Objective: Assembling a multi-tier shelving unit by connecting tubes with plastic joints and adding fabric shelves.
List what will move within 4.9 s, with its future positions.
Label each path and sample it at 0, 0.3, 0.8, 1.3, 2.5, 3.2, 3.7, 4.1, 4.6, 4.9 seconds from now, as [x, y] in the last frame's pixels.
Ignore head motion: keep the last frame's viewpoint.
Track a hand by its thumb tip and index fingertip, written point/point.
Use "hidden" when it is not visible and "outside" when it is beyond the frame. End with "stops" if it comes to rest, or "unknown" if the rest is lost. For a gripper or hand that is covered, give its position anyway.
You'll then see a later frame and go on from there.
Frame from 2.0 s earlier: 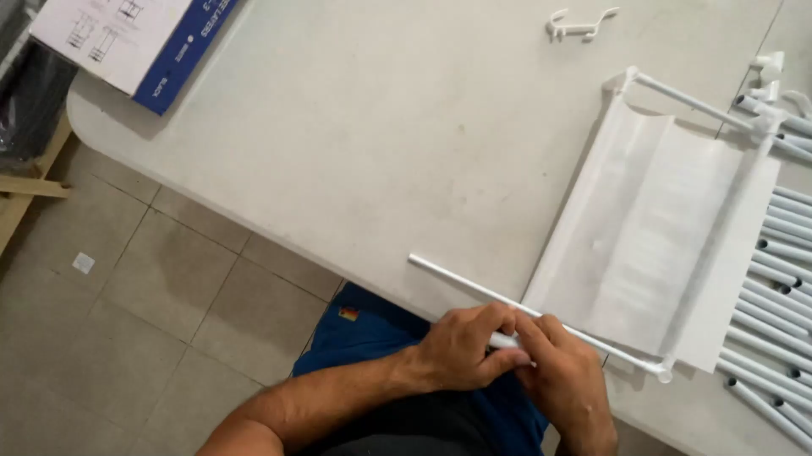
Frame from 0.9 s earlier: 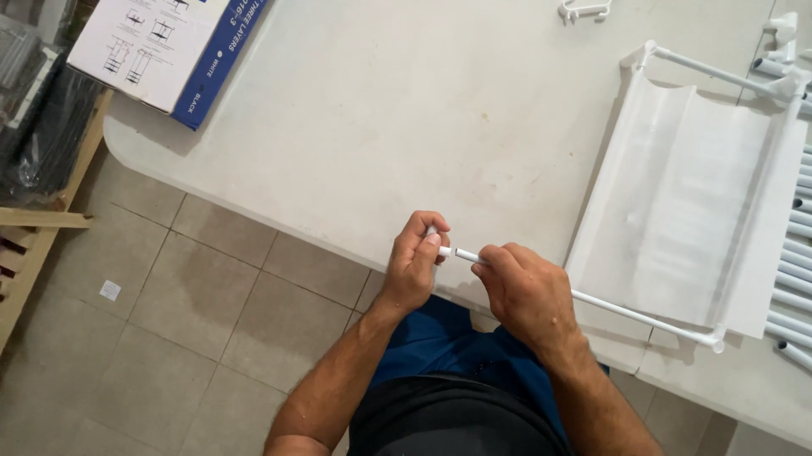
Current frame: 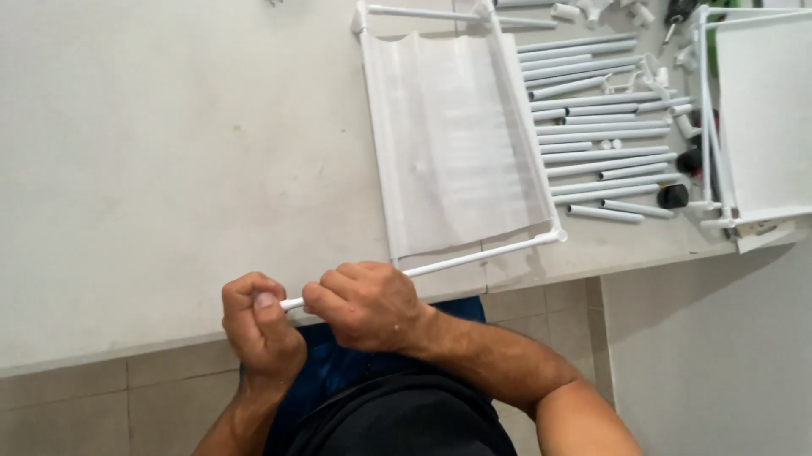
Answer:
white fabric shelf with tube frame: [454, 142] [456, 135] [450, 148] [470, 157] [424, 114] [413, 104] [400, 98] [388, 82] [296, 89] [328, 81]
white plastic corner connector: [273, 304] [288, 304] [326, 321] [347, 318] [345, 297] [348, 299] [356, 303] [367, 304] [374, 311] [389, 308]
left hand: [262, 296]/[274, 291] [290, 291]/[289, 288] [321, 289]/[329, 312] [329, 241]/[355, 237] [333, 194]/[345, 185] [325, 204]/[338, 185] [318, 210]/[330, 188] [319, 240]/[318, 221] [283, 245]/[302, 225] [314, 247]/[316, 200]
right hand: [305, 301]/[321, 300] [330, 306]/[332, 288] [356, 322]/[369, 312] [374, 327]/[393, 312] [374, 293]/[384, 285] [375, 287]/[387, 278] [382, 291]/[395, 274] [389, 290]/[409, 265] [399, 295]/[443, 230] [419, 292]/[388, 288]

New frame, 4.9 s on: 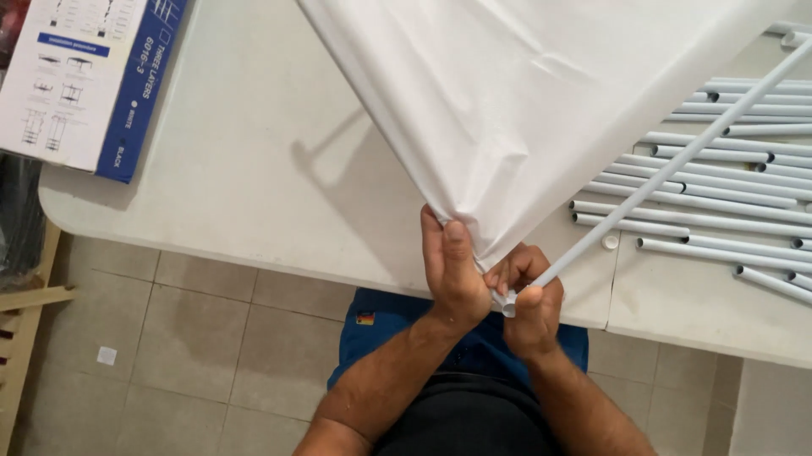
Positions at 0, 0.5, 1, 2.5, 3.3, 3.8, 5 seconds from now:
white fabric shelf with tube frame: [520, 82] [489, 71] [491, 68] [507, 56] [488, 4] outside [424, 123]
white plastic corner connector: [506, 303] [519, 284] [531, 274] [563, 269] [519, 261] [276, 247] hidden
left hand: [457, 226]/[468, 186] [465, 246]/[470, 196] [439, 208]/[453, 183] [222, 57]/[181, 34] [349, 122]/[371, 64] [180, 32]/[265, 72] outside
right hand: [543, 297]/[505, 285] [550, 255]/[526, 270] [555, 246]/[538, 261] [589, 245]/[567, 260] [551, 236]/[530, 242] [752, 167]/[735, 159] [479, 275]/[479, 279]

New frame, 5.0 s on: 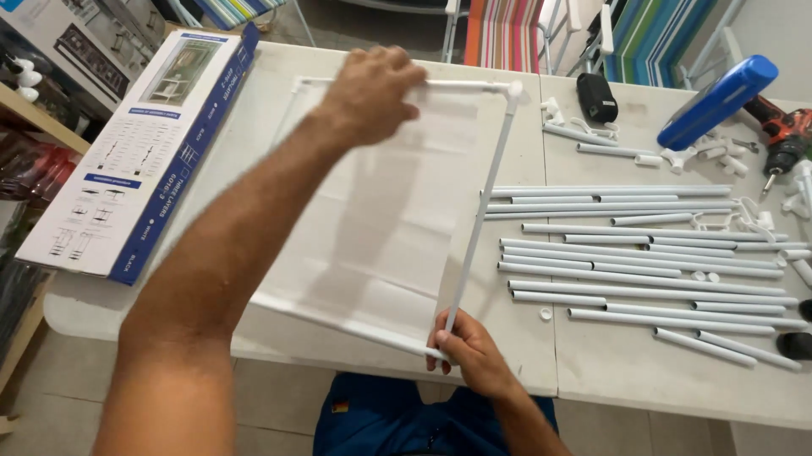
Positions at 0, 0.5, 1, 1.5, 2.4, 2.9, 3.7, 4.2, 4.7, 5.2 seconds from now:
white fabric shelf with tube frame: [381, 215] [454, 194] [478, 189] [447, 168] [455, 178] [443, 175] [448, 177] [439, 180] [451, 190] [383, 189]
left hand: [420, 115]/[428, 83] [409, 335]/[396, 317] [364, 298]/[378, 312] [359, 283]/[365, 297] [372, 295]/[380, 309] [374, 292]/[385, 304] [379, 291]/[388, 304] [364, 291]/[379, 307] [367, 299]/[380, 311] [280, 314]/[291, 315]
right hand: [437, 335]/[437, 340] [407, 310]/[408, 311] [418, 296]/[411, 301] [420, 312]/[425, 311] [396, 322]/[396, 320] [386, 308]/[400, 303] [392, 303]/[409, 298] [400, 302]/[415, 298] [390, 308]/[399, 304] [544, 255]/[529, 236]

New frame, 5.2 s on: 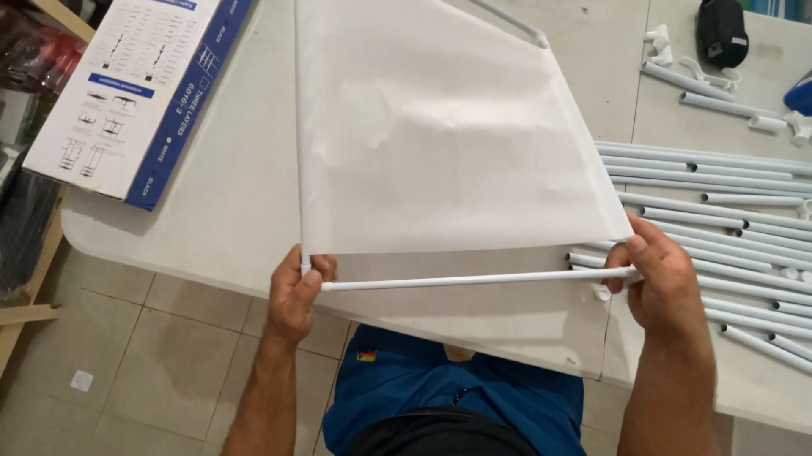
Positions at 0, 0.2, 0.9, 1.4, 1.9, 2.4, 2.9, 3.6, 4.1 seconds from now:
white fabric shelf with tube frame: [444, 137] [432, 130] [486, 144] [451, 131] [473, 144] [502, 147] [499, 146] [431, 64] [378, 117]
left hand: [315, 273]/[326, 273] [288, 259]/[304, 225] [305, 253]/[329, 271] [291, 267]/[314, 281] [315, 251]/[331, 261] [335, 239]/[354, 273] [330, 254]/[347, 284] [273, 174]/[258, 168] [256, 187]/[253, 192]
right hand: [631, 240]/[610, 210] [590, 271]/[575, 250] [615, 273]/[600, 256] [601, 268]/[582, 259] [657, 257]/[597, 281] [639, 255]/[649, 279] [623, 255]/[637, 278] [574, 196]/[572, 201] [509, 189]/[520, 200]

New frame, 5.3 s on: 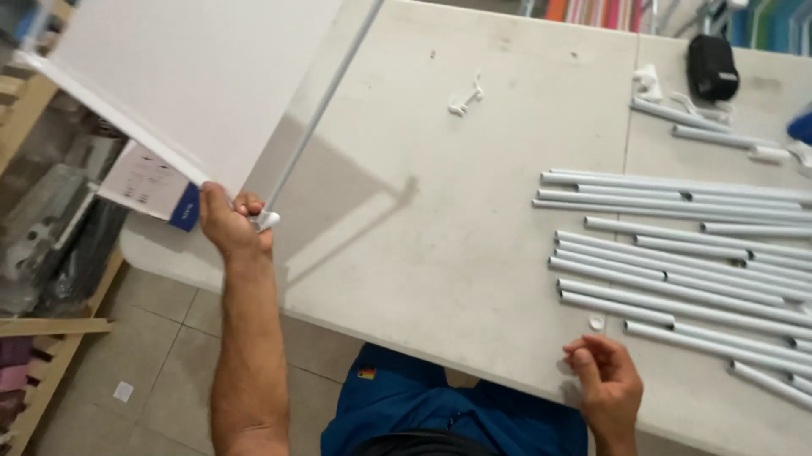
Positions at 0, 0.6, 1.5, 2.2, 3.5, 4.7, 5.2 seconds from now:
white fabric shelf with tube frame: [203, 70] [370, 140] [400, 168] [391, 170] [439, 53] [347, 166] [376, 153]
short white tube: [632, 193] [632, 193] [632, 193] [620, 199] [564, 262] [469, 354] [489, 398]
short white tube: [755, 229] [755, 229] [755, 229] [755, 229] [755, 229] [762, 214] [752, 190]
left hand: [209, 185]/[220, 182] [265, 211]/[261, 215] [392, 279]/[388, 268] [478, 308]/[486, 272] [440, 250]/[429, 207] [424, 356]/[415, 341] [411, 394]/[402, 360]
right hand: [581, 351]/[585, 339] [550, 349]/[553, 344] [620, 215]/[622, 198] [608, 208]/[610, 191] [561, 268]/[544, 249] [744, 224]/[717, 216] [724, 192]/[722, 187]

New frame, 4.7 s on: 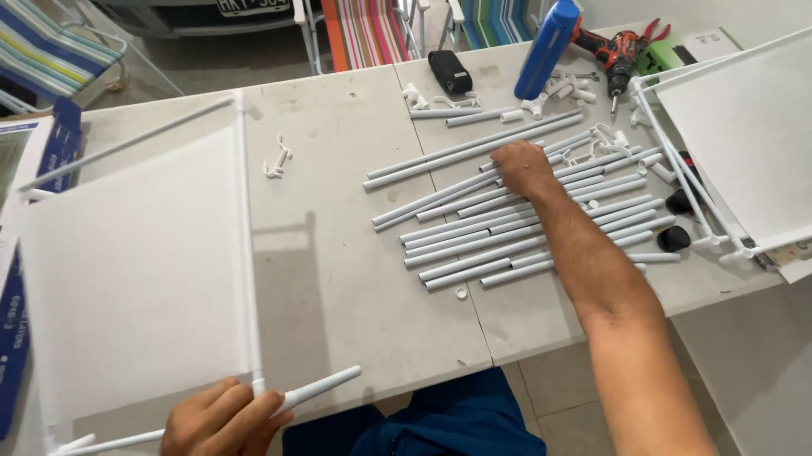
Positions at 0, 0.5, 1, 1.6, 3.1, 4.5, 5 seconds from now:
white fabric shelf with tube frame: [140, 279] [144, 257] [221, 220] [143, 196] [43, 171] [67, 260] hidden
short white tube: [322, 385] [311, 415] [378, 399] [233, 384] outside [119, 204] hidden
short white tube: [515, 156] [495, 144] [340, 24] [187, 169] [256, 228] [324, 336] hidden
left hand: [287, 412]/[276, 404] outside/[234, 432] [340, 420]/[340, 428] [114, 401]/[96, 369] [104, 355]/[84, 321] outside unknown
right hand: [514, 167]/[498, 169] [485, 152]/[483, 149] outside/[284, 9] [128, 201]/[133, 170] [217, 257]/[191, 251] [317, 368]/[308, 349] [441, 196]/[437, 187]

